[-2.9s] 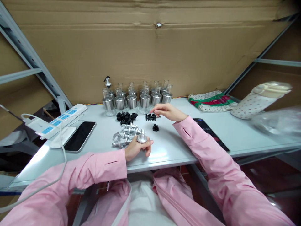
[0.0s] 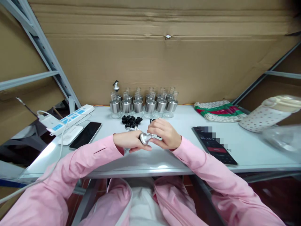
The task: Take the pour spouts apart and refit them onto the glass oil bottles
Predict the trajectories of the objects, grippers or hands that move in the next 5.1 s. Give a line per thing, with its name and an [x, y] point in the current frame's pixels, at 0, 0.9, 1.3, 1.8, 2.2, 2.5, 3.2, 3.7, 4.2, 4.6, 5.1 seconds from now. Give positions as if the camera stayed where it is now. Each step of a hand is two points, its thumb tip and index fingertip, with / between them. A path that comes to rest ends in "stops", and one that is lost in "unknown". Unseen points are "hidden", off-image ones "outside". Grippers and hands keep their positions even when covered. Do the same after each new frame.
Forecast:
silver pour spout: [145, 138] [148, 128] [152, 129] [149, 127] [151, 123] [153, 123] [156, 111] [150, 117] [137, 131] hidden hidden
black ribbed stopper: hidden [143, 127] [148, 128] [146, 127] [147, 123] [148, 122] [131, 116] hidden hidden hidden hidden
left hand: [154, 150]/[138, 147] [146, 128]/[142, 129] [149, 123]/[145, 134] [151, 119]/[146, 135] [147, 117]/[144, 131] [149, 126]/[147, 122] [129, 117]/[131, 115] [133, 120]/[136, 119] [133, 121]/[137, 113] [133, 156]/[142, 133] [136, 157]/[146, 145]
right hand: [150, 140]/[148, 135] [150, 131]/[148, 128] [153, 131]/[153, 128] [151, 127]/[151, 124] [153, 126]/[154, 122] [159, 119]/[159, 130] [161, 109]/[158, 119] [154, 114]/[154, 119] [138, 129]/[142, 130] [150, 119]/[147, 118] [144, 121]/[143, 121]

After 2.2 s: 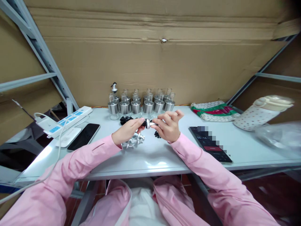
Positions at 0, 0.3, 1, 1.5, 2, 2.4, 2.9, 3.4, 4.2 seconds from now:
silver pour spout: [148, 124] [151, 123] [153, 112] [148, 118] [136, 132] hidden hidden hidden hidden
black ribbed stopper: [144, 124] [145, 123] [129, 117] hidden hidden hidden hidden hidden hidden
left hand: [145, 117]/[142, 131] [147, 127]/[145, 123] [127, 118]/[129, 116] [132, 120]/[134, 120] [131, 122]/[135, 114] [131, 157]/[140, 134] [135, 158]/[144, 145] [136, 153]/[144, 143] [135, 155]/[142, 138]
right hand: [150, 126]/[152, 123] [156, 119]/[157, 130] [158, 110]/[155, 119] [152, 115]/[152, 120] [136, 129]/[140, 131] [147, 120]/[145, 118] [142, 122]/[141, 122] [144, 122]/[142, 120] [145, 125]/[141, 122]

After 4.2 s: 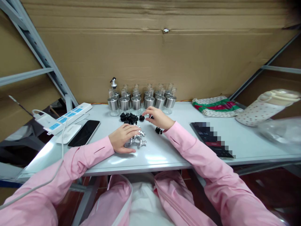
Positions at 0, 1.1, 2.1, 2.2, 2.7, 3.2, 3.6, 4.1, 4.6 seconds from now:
glass oil bottle with steel sleeve: [116, 97] [116, 97] [108, 70] [113, 78] [153, 154] stops
silver pour spout with black stopper: [114, 83] [114, 83] [103, 46] [110, 47] [163, 137] [159, 136] [161, 137] [159, 130] [160, 129]
black spout lever: [113, 79] [113, 79] [97, 33] [105, 28] [164, 126] [159, 127] [161, 129] [159, 122] [162, 120]
left hand: [136, 151]/[143, 134] [128, 129]/[130, 124] [101, 36]/[101, 40] [109, 31]/[108, 38] [168, 129]/[165, 130] [163, 143]/[170, 141] [166, 142]/[171, 141] [165, 141]/[168, 137] [166, 133]/[165, 133]
right hand: [146, 121]/[142, 118] [129, 148]/[131, 122] [172, 96]/[172, 85] [169, 98]/[169, 88] [154, 143]/[151, 131] [156, 143]/[150, 129] [161, 141]/[151, 130] [161, 136]/[152, 123] [163, 133]/[150, 121]

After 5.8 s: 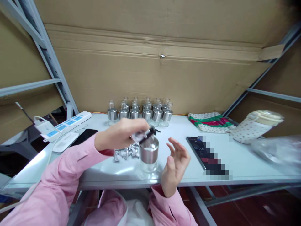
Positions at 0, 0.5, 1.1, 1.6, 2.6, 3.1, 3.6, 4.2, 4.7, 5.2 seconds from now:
glass oil bottle with steel sleeve: [149, 154] [103, 111] [107, 117] [113, 115] stops
silver pour spout with black stopper: [140, 136] [98, 94] [106, 100] [111, 103] [113, 106] [121, 110] [135, 137] [135, 141] [135, 141] [133, 143]
black spout lever: [148, 135] [104, 90] [110, 98] [114, 101] [116, 104] [125, 106] [139, 133] [139, 137] stops
left hand: [146, 136]/[144, 140] [102, 98]/[101, 98] [108, 104]/[107, 104] [113, 105]/[112, 107] [112, 108]/[115, 107] [125, 114]/[122, 112] [135, 138]/[134, 135] [137, 141]/[133, 144] [136, 141]/[132, 145] [140, 145]/[131, 148]
right hand: [170, 155]/[178, 144] [172, 155]/[175, 146] [169, 153]/[169, 147] [168, 153]/[167, 147] [167, 152]/[164, 147] [163, 148]/[160, 145] [131, 142]/[139, 135] [137, 142]/[141, 138] [136, 140]/[139, 139] [133, 148]/[137, 137]

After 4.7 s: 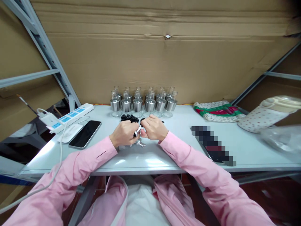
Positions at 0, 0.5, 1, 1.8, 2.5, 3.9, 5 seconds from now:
silver pour spout with black stopper: [138, 131] [136, 133] [137, 135] [125, 121] [127, 124] [133, 125] [133, 121]
black spout lever: [142, 128] [141, 129] [143, 129] [158, 119] [158, 121] hidden hidden
small black spout cap: hidden hidden hidden [126, 114] hidden [143, 119] [149, 118]
left hand: [139, 131]/[135, 135] [143, 135]/[134, 138] [140, 137]/[133, 139] [129, 123]/[129, 118] [131, 126]/[131, 122] [138, 131]/[135, 121] [134, 123]/[133, 116]
right hand: [139, 130]/[142, 129] [136, 138]/[140, 127] [141, 132]/[141, 129] [160, 116]/[159, 117] [162, 121]/[158, 121] [143, 120]/[138, 116] [149, 118]/[147, 117]

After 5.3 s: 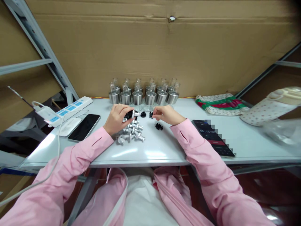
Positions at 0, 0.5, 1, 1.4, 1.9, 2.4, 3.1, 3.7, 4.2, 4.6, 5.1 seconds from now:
small black spout cap: [153, 116] [158, 122] [157, 123] hidden hidden hidden hidden hidden hidden hidden hidden
right hand: [153, 116]/[154, 118] [161, 122]/[157, 123] [161, 123]/[156, 124] [165, 132]/[156, 124] [162, 129]/[158, 123] [163, 127]/[163, 125] [164, 128]/[163, 124] [163, 132]/[163, 125] [161, 132]/[161, 125] [161, 132]/[161, 125] [140, 122]/[141, 117]

